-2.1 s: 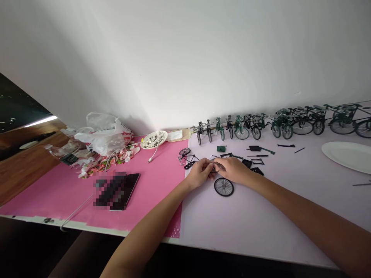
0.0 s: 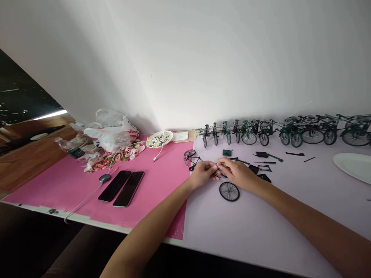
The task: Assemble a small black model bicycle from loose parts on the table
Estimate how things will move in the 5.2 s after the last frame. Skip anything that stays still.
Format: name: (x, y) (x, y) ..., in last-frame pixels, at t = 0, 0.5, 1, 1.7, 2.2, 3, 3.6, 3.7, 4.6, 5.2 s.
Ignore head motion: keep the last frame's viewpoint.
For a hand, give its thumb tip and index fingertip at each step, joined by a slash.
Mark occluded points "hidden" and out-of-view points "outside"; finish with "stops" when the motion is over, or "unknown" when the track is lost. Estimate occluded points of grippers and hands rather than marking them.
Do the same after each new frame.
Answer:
left hand: (219, 166)/(218, 171) (220, 165)/(218, 167) (217, 163)/(216, 165) (216, 161)/(211, 162) stops

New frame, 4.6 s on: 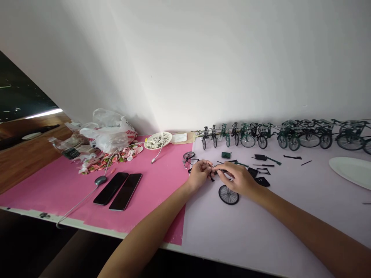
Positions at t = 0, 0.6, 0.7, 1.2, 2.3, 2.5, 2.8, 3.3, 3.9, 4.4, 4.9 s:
left hand: (216, 166)/(212, 166) (215, 167)/(212, 166) (215, 167)/(212, 166) (211, 171)/(211, 165) (216, 170)/(213, 164) (219, 168)/(216, 164) (206, 163)/(203, 163) (199, 167)/(193, 170) (191, 155)/(189, 159) (188, 152)/(190, 157) (198, 155)/(197, 156)
right hand: (220, 173)/(213, 171) (219, 173)/(212, 172) (219, 173)/(211, 172) (217, 174)/(210, 169) (217, 172)/(216, 171) (219, 171)/(217, 173) (221, 169)/(221, 169) (220, 170)/(221, 171) stops

